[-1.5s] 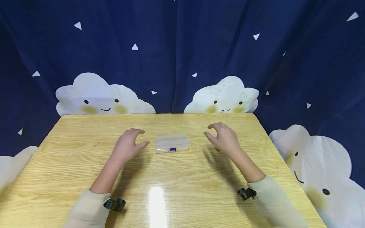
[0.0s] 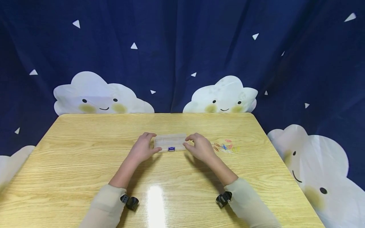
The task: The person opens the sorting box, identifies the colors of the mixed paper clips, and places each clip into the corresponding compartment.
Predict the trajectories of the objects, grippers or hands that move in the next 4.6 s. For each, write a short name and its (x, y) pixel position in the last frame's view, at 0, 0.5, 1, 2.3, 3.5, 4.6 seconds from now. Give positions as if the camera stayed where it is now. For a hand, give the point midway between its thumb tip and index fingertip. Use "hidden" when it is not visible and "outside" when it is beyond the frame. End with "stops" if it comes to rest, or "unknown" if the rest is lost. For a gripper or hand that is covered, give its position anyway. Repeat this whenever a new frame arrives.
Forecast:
right hand: (186, 142) (180, 145) (176, 147) (173, 148) (176, 150) (186, 141)

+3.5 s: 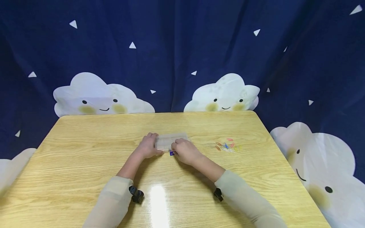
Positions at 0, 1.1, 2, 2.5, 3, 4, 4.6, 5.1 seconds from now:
right hand: (177, 151) (187, 141) (187, 131) (187, 126) (188, 123) (188, 121) (191, 121) (202, 123)

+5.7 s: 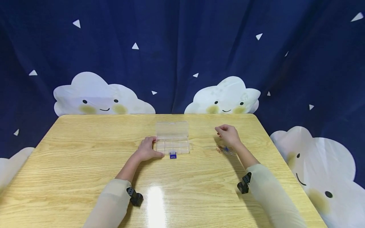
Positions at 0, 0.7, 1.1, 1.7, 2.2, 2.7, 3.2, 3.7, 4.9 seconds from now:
pink paper clip: hidden hidden hidden (230, 143) (230, 142) (230, 141) (230, 139) (225, 140) (207, 143)
right hand: (218, 129) (229, 137) (232, 141) (233, 143) (232, 143) (232, 142) (232, 141) (227, 141) (209, 144)

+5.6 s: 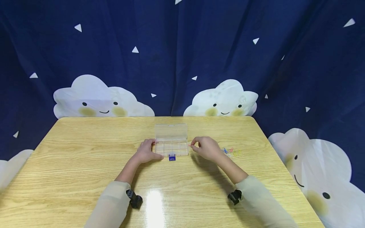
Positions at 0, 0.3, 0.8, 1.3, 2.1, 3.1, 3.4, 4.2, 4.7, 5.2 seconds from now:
pink paper clip: (190, 146) (184, 146) (175, 148) (164, 150) (159, 152) stops
right hand: (193, 146) (187, 147) (178, 149) (168, 150) (161, 151) (168, 149) (174, 147) (200, 144) (220, 144) (233, 147)

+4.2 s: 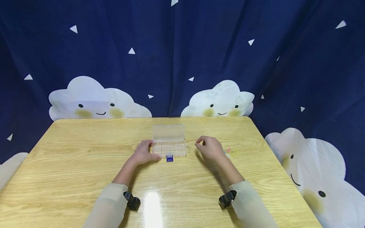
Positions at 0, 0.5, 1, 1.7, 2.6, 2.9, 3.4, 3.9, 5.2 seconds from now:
pink paper clip: (229, 150) hidden hidden (228, 151) (227, 149) (226, 148) (222, 146) (216, 145) (200, 147)
right hand: (198, 144) (217, 144) (230, 147) (231, 151) (228, 150) (228, 148) (225, 146) (219, 144) (202, 146)

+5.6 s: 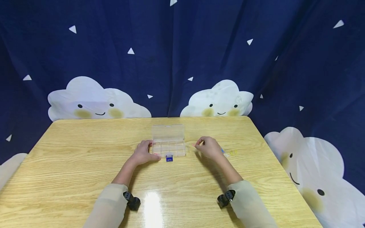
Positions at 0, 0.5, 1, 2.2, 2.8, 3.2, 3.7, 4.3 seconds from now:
pink paper clip: (194, 146) (187, 147) (180, 148) (161, 151) (157, 151) stops
right hand: (197, 146) (190, 147) (183, 148) (164, 151) (160, 151) (160, 150) (160, 151) (163, 149)

